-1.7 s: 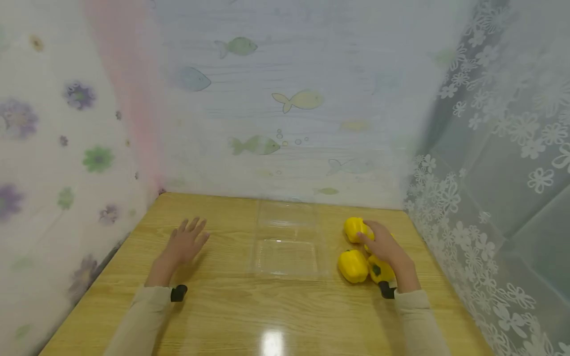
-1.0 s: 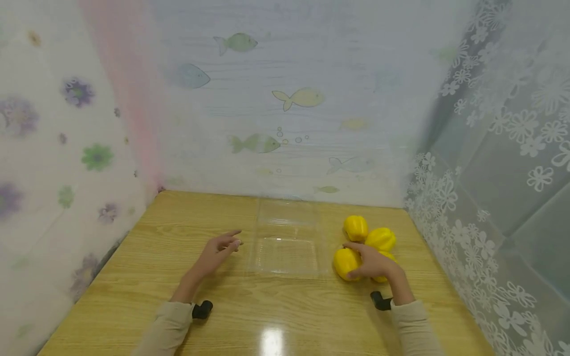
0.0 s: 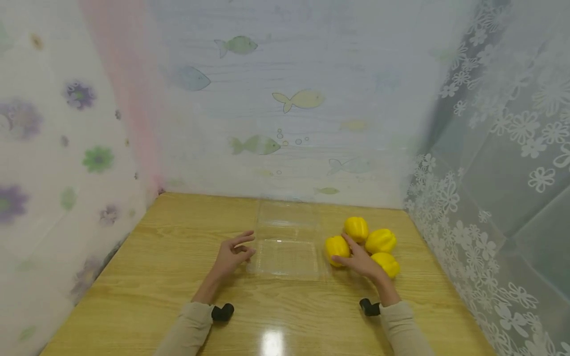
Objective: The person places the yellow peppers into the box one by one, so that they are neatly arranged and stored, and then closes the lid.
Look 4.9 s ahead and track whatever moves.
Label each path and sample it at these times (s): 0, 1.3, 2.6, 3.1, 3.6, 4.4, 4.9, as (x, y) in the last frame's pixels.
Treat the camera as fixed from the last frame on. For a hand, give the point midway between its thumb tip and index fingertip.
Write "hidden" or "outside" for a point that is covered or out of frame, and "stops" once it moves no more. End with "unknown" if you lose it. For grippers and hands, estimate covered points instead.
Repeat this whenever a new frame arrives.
yellow bell pepper: (338, 250) (337, 242) (336, 241) (338, 240) (340, 235) (336, 224) (326, 226)
right hand: (336, 244) (337, 240) (336, 238) (338, 238) (342, 233) (337, 224) (326, 226)

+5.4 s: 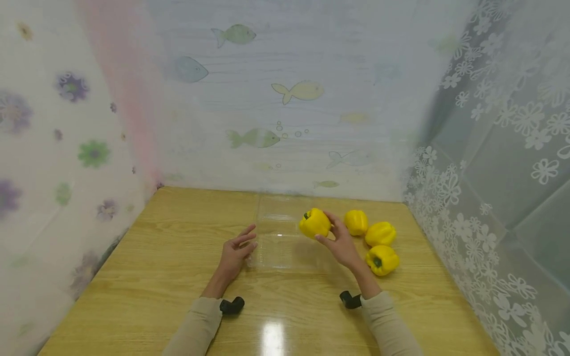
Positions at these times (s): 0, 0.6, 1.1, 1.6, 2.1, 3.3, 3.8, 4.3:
yellow bell pepper: (315, 223) (298, 230) (284, 234) (278, 236) (275, 240) (276, 235) (271, 235) (272, 235)
right hand: (316, 223) (297, 229) (284, 232) (278, 232) (275, 237) (279, 232) stops

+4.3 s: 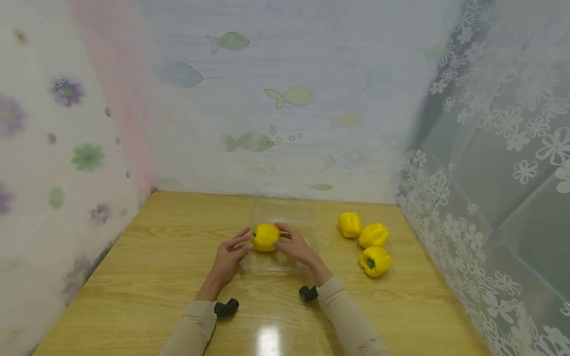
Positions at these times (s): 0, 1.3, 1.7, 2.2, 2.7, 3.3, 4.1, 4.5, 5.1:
yellow bell pepper: (375, 261) (375, 261) (375, 261) (375, 261) (366, 259) (344, 253) (340, 250) stops
right hand: (271, 233) (303, 220) (328, 225) (363, 234) (362, 249) (346, 249) (338, 246) stops

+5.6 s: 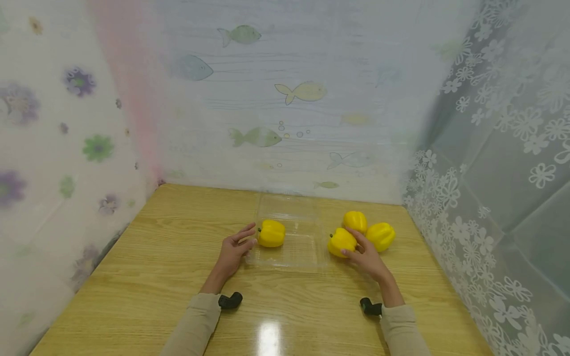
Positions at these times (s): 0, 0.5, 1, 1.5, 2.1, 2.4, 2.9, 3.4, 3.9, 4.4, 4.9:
yellow bell pepper: (342, 242) (343, 239) (345, 229) (339, 229) (326, 233) (317, 236) (306, 239) (296, 240) (281, 243) (280, 242) (274, 247)
right hand: (341, 239) (342, 235) (346, 228) (340, 229) (326, 232) (317, 235) (306, 237) (295, 237) (281, 238) (279, 237) (273, 241)

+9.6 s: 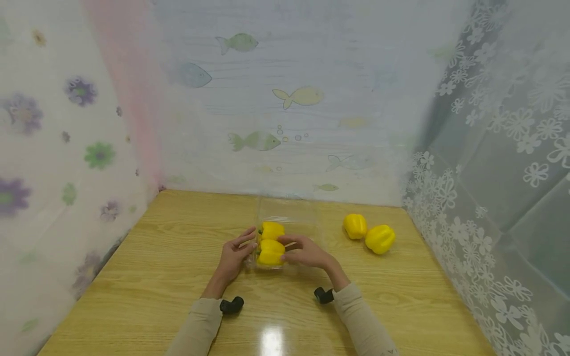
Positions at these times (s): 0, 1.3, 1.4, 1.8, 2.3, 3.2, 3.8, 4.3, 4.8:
yellow bell pepper: (380, 239) (380, 239) (380, 239) (380, 239) (378, 239) (382, 244) (368, 247) (356, 246) (352, 247)
right hand: (276, 248) (348, 204) (359, 203) (370, 221) (373, 227) (379, 237) (364, 241) (354, 241) (351, 241)

